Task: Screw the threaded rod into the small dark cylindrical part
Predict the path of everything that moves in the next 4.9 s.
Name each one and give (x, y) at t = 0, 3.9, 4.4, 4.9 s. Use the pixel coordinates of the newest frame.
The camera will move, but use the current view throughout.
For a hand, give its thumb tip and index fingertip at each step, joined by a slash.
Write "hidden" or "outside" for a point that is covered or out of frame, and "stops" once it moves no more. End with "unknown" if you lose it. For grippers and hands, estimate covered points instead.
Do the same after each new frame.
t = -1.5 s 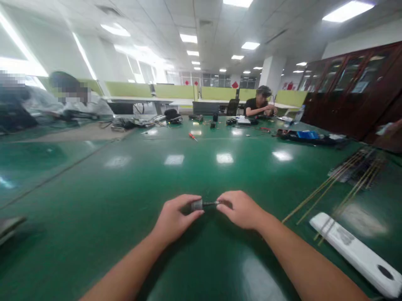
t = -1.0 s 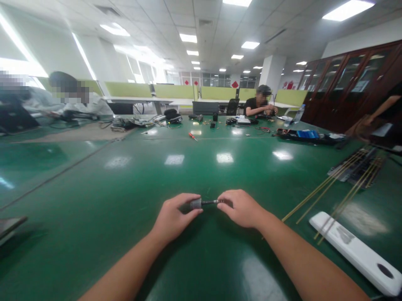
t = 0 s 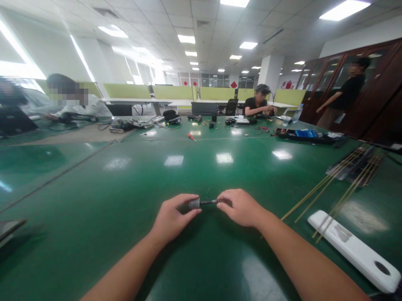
right hand: (219, 205)/(217, 206) (208, 225)/(202, 207) (208, 225)/(202, 209) (212, 218)/(206, 203)

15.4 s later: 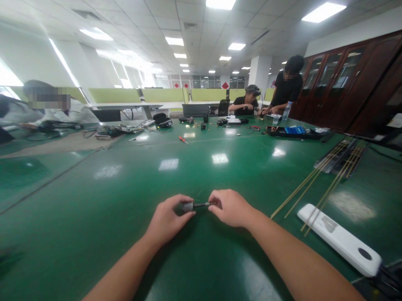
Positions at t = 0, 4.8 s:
right hand: (210, 209)/(211, 206) (198, 242)/(194, 233)

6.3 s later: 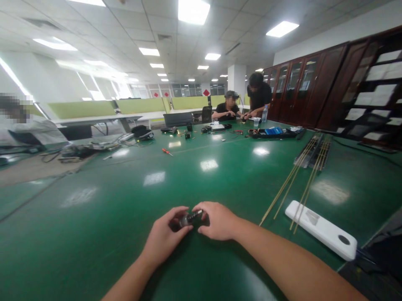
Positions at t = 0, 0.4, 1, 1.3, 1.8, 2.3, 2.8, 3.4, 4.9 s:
left hand: (189, 226)/(189, 213) (192, 227)/(192, 219) stops
right hand: (200, 231)/(193, 213) (200, 225)/(196, 215) (198, 224)/(194, 222) (198, 224)/(194, 221) (198, 225)/(195, 222) (198, 226)/(196, 222) (199, 227)/(198, 223) stops

